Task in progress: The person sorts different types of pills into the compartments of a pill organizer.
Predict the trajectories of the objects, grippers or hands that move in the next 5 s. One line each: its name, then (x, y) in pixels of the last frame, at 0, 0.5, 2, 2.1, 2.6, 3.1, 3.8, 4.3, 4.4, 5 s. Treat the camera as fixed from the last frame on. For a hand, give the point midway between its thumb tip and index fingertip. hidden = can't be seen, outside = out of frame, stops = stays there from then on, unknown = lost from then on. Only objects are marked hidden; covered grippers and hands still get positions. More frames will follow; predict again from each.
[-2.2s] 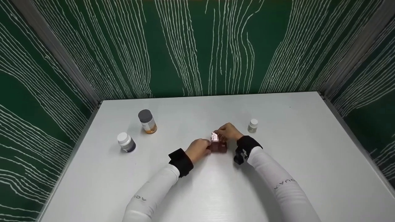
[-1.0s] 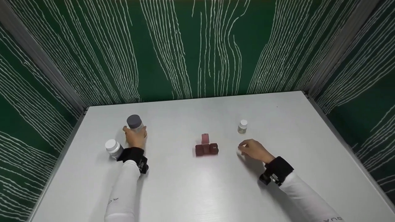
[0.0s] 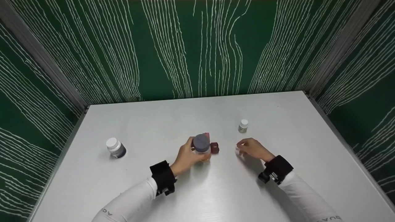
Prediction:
pill bottle with white and orange label: (202, 152) (212, 158) stops
gray bottle cap: (201, 142) (212, 149) stops
left hand: (212, 145) (221, 152) stops
right hand: (245, 144) (228, 141) (218, 148) (218, 149) (219, 148) (216, 149) (219, 148) (220, 147) (220, 147) (216, 150)

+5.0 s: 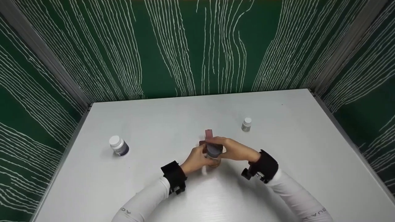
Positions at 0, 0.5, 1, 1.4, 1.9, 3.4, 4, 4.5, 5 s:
pill bottle with white and orange label: (214, 158) (213, 157) (215, 158) (216, 157) (216, 156) (221, 147) (223, 145) (225, 139) (222, 140)
gray bottle cap: (214, 149) (212, 147) (216, 148) (222, 137) (241, 138) (246, 141) stops
left hand: (224, 152) (224, 151) (226, 151) (226, 153) (225, 154) (231, 146) (226, 145) (214, 146) (212, 147)
right hand: (219, 148) (221, 149) (223, 151) (231, 139) (248, 136) (228, 148) (229, 144) (232, 138) (229, 137)

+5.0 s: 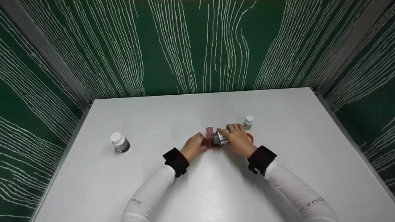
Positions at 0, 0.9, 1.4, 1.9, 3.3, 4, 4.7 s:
pill bottle with white and orange label: (223, 138) (219, 136) (219, 135) (218, 135) (218, 134) (224, 144) (216, 149)
left hand: (214, 144) (214, 144) (213, 144) (213, 145) (213, 144) (221, 144) (226, 146)
right hand: (230, 135) (227, 131) (226, 131) (225, 132) (227, 131) (230, 143) (225, 148)

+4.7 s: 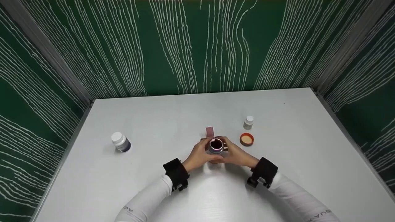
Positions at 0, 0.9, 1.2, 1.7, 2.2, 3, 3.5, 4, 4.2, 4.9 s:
gray bottle cap: (247, 139) (242, 135) (230, 132) (218, 139) (216, 144) stops
right hand: (225, 148) (246, 137) (236, 129) (228, 136) (225, 141) (225, 142) stops

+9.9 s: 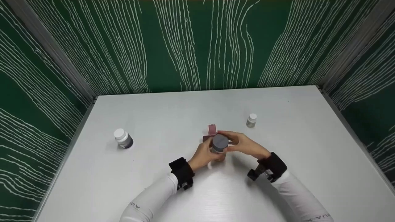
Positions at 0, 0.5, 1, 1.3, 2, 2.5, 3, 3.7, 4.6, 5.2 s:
pill bottle with white and orange label: (218, 152) (219, 151) (219, 151) (219, 151) (219, 152) (219, 152) (219, 152) (224, 149) (230, 116) (230, 116)
gray bottle cap: (220, 142) (220, 141) (220, 142) (220, 141) (220, 142) (220, 142) (220, 142) (226, 137) (232, 106) (232, 106)
left hand: (230, 145) (230, 145) (230, 145) (229, 145) (231, 145) (230, 144) (230, 145) (227, 147) (209, 147) (216, 141)
right hand: (228, 140) (226, 141) (229, 140) (227, 141) (227, 141) (228, 140) (228, 142) (233, 135) (240, 105) (229, 127)

